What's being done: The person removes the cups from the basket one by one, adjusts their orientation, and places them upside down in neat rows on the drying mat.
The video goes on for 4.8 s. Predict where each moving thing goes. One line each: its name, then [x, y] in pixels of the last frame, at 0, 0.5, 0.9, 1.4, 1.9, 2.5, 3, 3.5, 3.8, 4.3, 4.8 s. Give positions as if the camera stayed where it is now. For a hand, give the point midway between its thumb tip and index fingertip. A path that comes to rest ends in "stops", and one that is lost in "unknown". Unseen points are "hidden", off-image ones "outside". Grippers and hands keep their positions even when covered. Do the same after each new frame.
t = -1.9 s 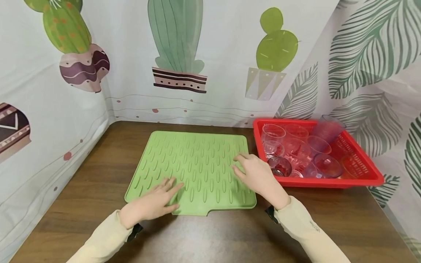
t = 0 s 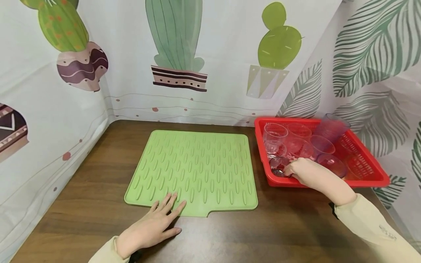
dark green glass cup: [279, 167] [279, 166] [280, 165] [281, 163] [282, 161] [288, 156] [290, 152] [284, 151] [278, 153] [271, 154] [263, 157]
right hand: [279, 177] [281, 178] [282, 177] [283, 175] [286, 171] [294, 165] [297, 160] [292, 159] [286, 160] [280, 162] [273, 164]

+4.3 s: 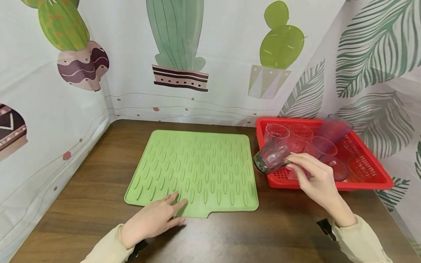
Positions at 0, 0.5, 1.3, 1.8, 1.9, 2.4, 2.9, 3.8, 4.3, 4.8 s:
dark green glass cup: [272, 156] [264, 159] [250, 165] [240, 164] [236, 162] [208, 152] [192, 149] [167, 141] [162, 136] [161, 133]
left hand: [182, 208] [216, 180] [234, 170] [222, 163] [218, 161] [190, 147] [176, 140] [160, 130] [157, 126] [157, 124]
right hand: [281, 163] [274, 166] [262, 174] [252, 178] [251, 177] [258, 173] stops

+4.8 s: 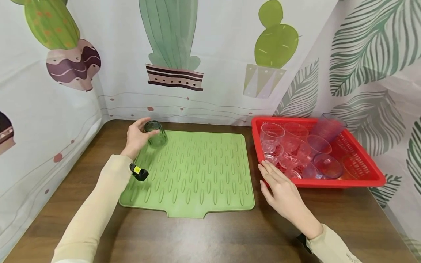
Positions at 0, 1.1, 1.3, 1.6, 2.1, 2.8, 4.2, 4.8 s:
left hand: [151, 124] [152, 124] [151, 123] [152, 128] [163, 144] [174, 186] [173, 219] unknown
right hand: [255, 174] [255, 175] [255, 175] [255, 175] [255, 175] [255, 175] [265, 154] [261, 156]

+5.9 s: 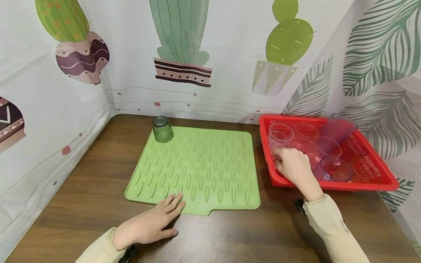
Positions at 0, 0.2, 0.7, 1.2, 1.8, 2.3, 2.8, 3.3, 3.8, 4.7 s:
clear glass tumbler: [280, 153] [280, 154] [281, 153] [283, 151] [286, 149] [288, 145] [290, 145] [289, 143] [287, 142] [276, 145]
right hand: [270, 159] [270, 157] [273, 156] [275, 154] [280, 151] [284, 148] [286, 147] [288, 145] [288, 145] [281, 148]

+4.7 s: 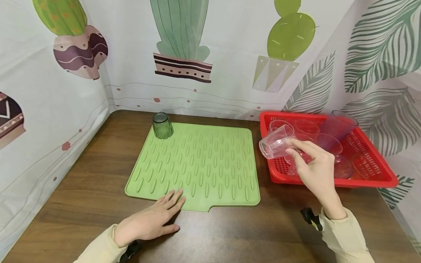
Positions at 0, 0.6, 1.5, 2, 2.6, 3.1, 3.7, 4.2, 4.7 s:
clear glass tumbler: [277, 142] [270, 144] [263, 147] [260, 149] [248, 149] [231, 148] [215, 149] [205, 150] [193, 144]
left hand: [179, 211] [196, 188] [240, 154] [247, 154] [235, 148] [222, 142] [212, 139] [202, 138] [191, 133]
right hand: [282, 145] [278, 145] [273, 149] [270, 150] [262, 157] [263, 165] stops

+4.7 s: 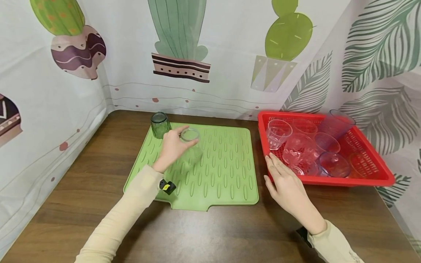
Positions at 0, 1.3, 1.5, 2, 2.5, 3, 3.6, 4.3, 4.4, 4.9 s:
clear glass tumbler: [191, 144] [184, 132] [184, 130] stops
left hand: [190, 132] [181, 121] [181, 120] [182, 119] [181, 118] [181, 118] [179, 118] [185, 145] [185, 150] [185, 182]

